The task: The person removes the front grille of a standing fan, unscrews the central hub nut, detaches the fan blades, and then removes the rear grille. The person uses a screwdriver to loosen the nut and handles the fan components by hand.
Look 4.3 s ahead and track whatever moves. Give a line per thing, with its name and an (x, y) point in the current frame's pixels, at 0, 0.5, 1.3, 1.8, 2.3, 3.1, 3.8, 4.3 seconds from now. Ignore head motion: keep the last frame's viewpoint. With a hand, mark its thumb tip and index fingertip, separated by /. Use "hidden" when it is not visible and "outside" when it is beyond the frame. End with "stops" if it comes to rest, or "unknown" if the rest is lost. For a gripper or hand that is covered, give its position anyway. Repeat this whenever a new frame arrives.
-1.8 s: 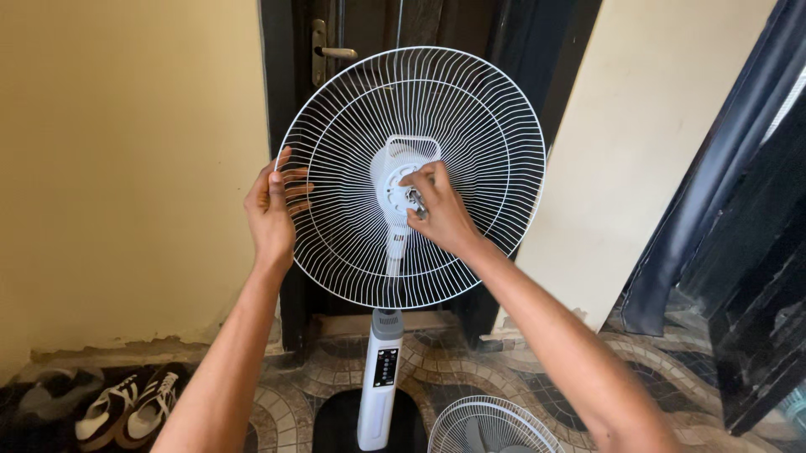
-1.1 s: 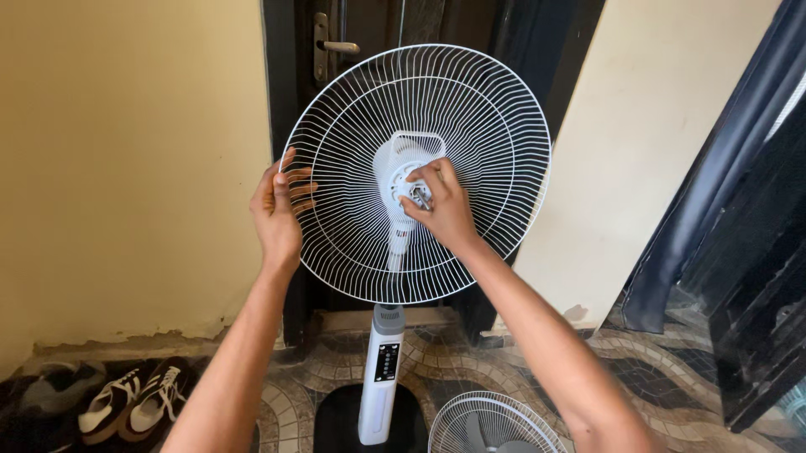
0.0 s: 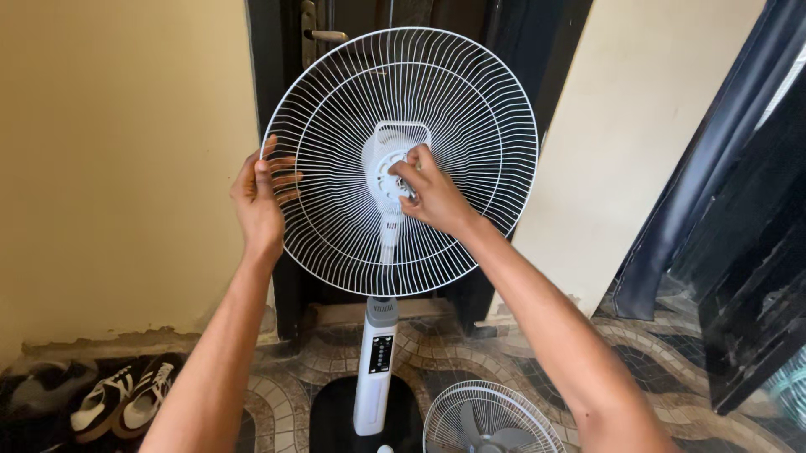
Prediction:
left hand: (259, 158)/(271, 140) (262, 160)/(275, 141) (261, 159)/(277, 143) (260, 160)/(274, 143) (257, 162)/(274, 146) (263, 160)/(276, 143) (265, 165)/(282, 154) (265, 169)/(284, 159)
right hand: (403, 203)/(389, 175) (392, 194)/(403, 168) (386, 198)/(394, 169) (392, 198)/(394, 168) (387, 193)/(393, 167) (396, 197)/(388, 168) (403, 201)/(427, 163) (386, 167)/(420, 169)

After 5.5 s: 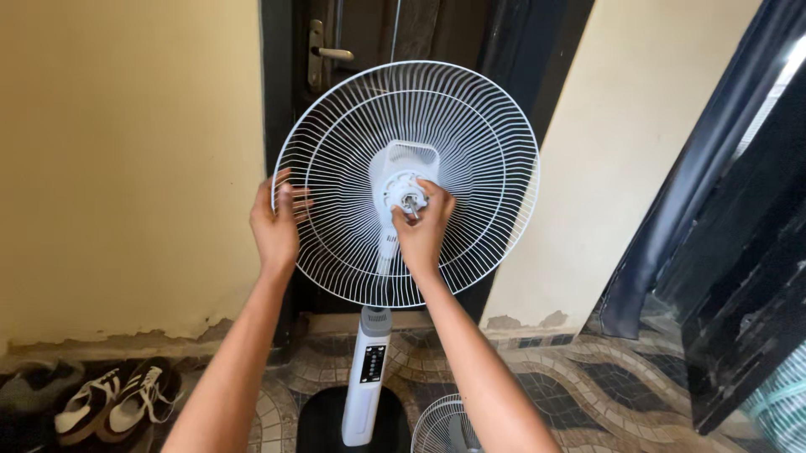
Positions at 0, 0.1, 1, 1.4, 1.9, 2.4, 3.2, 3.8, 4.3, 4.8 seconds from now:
left hand: (283, 183)/(288, 173) (294, 201)/(289, 186) (305, 261)/(292, 234) (305, 264)/(292, 232) (307, 261)/(294, 230) (309, 260)/(296, 228) (307, 260)/(294, 227) (310, 262)/(294, 227) (314, 259)/(299, 228) (312, 255)/(301, 230)
right hand: (393, 211)/(421, 182) (393, 208)/(428, 183) (392, 205)/(424, 181) (397, 210)/(409, 186) (408, 219)/(423, 175) (398, 204)/(423, 178) (407, 212)/(412, 178) (413, 210)/(412, 179) (394, 198)/(428, 175) (407, 212)/(407, 177)

